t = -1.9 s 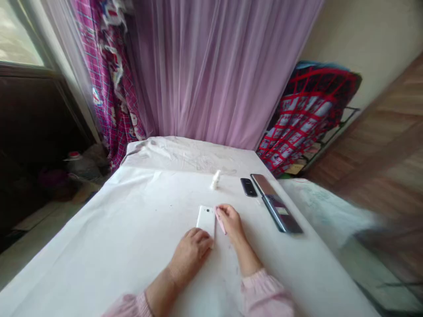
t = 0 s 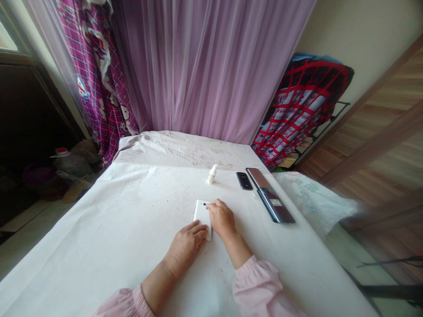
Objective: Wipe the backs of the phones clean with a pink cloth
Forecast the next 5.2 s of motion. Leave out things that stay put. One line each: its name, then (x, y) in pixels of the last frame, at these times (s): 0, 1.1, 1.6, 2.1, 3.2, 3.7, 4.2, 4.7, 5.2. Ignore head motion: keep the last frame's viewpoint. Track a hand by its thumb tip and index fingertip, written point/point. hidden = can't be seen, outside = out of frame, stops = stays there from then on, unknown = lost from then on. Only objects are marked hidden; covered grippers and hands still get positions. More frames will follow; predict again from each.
small pink cloth: (208, 209) (201, 207) (199, 206) (199, 214) (201, 206) (200, 211) (201, 206) (203, 211) (212, 214)
left hand: (205, 237)/(208, 235) (206, 238)/(209, 240) (206, 238)/(209, 239) (207, 238)/(208, 241) (201, 247)/(207, 239) stops
right hand: (211, 208)/(205, 208) (202, 205)/(198, 207) (200, 203)/(196, 206) (200, 210)/(195, 211) (201, 203)/(196, 204) (202, 210)/(197, 210) (202, 204)/(198, 204) (204, 211)/(199, 211) (214, 213)/(208, 212)

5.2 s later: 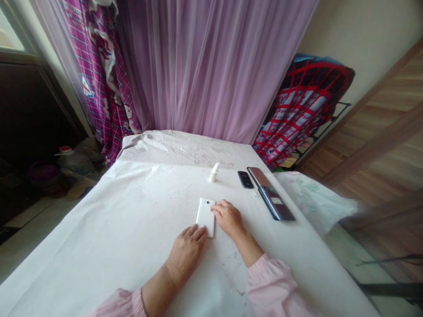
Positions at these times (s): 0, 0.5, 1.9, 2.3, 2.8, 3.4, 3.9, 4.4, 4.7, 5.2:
small pink cloth: (214, 211) (204, 206) (209, 207) (204, 204) (202, 214) (203, 204) (203, 213) (203, 211) (204, 205) (204, 209)
left hand: (202, 240)/(208, 237) (207, 248)/(210, 235) (205, 246)/(210, 238) stops
right hand: (215, 210)/(210, 209) (206, 205)/(201, 206) (211, 206)/(205, 207) (206, 203)/(201, 204) (204, 212)/(198, 214) (204, 203)/(200, 204) (205, 211)/(199, 213) (204, 210)/(199, 211) stops

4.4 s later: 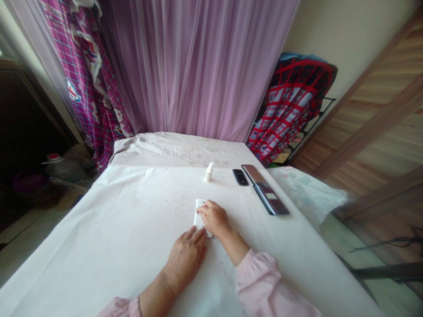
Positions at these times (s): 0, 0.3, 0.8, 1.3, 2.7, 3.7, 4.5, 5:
right hand: (201, 211)/(195, 212) (202, 206)/(197, 206) (202, 209)/(197, 210) (203, 210)/(197, 210) (206, 205)/(200, 205) (207, 211)/(200, 211) stops

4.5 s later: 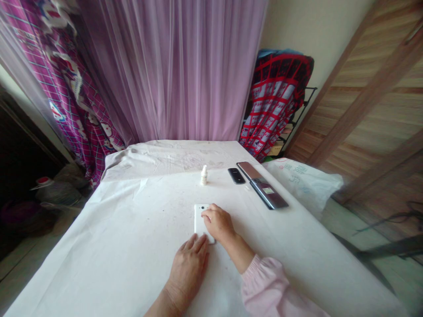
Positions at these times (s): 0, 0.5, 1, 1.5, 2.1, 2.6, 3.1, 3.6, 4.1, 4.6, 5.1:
small pink cloth: (205, 217) (205, 218) (206, 210) (207, 215) (208, 219) (208, 209) (207, 206) (207, 212) (208, 215) (206, 209) (206, 206)
right hand: (207, 216)/(200, 217) (207, 217)/(201, 218) (207, 210)/(203, 210) (208, 214)/(203, 215) (209, 217)/(204, 219) (209, 207)/(205, 208) (208, 204)/(204, 207) (208, 211)/(204, 212) (208, 214)/(204, 215) (207, 208)/(203, 209) (206, 204)/(203, 206)

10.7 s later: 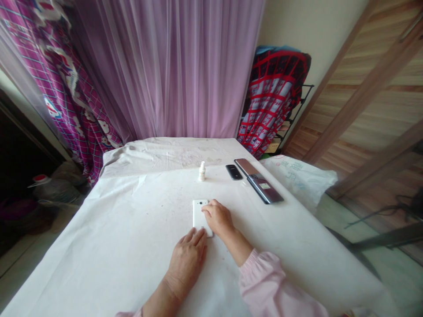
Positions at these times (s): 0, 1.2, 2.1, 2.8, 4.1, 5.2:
small pink cloth: (205, 211) (205, 202) (203, 209) hidden (200, 200) (206, 208)
right hand: (206, 210)/(201, 211) (205, 199)/(202, 201) (204, 208)/(199, 209) (194, 207)/(190, 208) (201, 199)/(198, 201) (206, 207)/(203, 208)

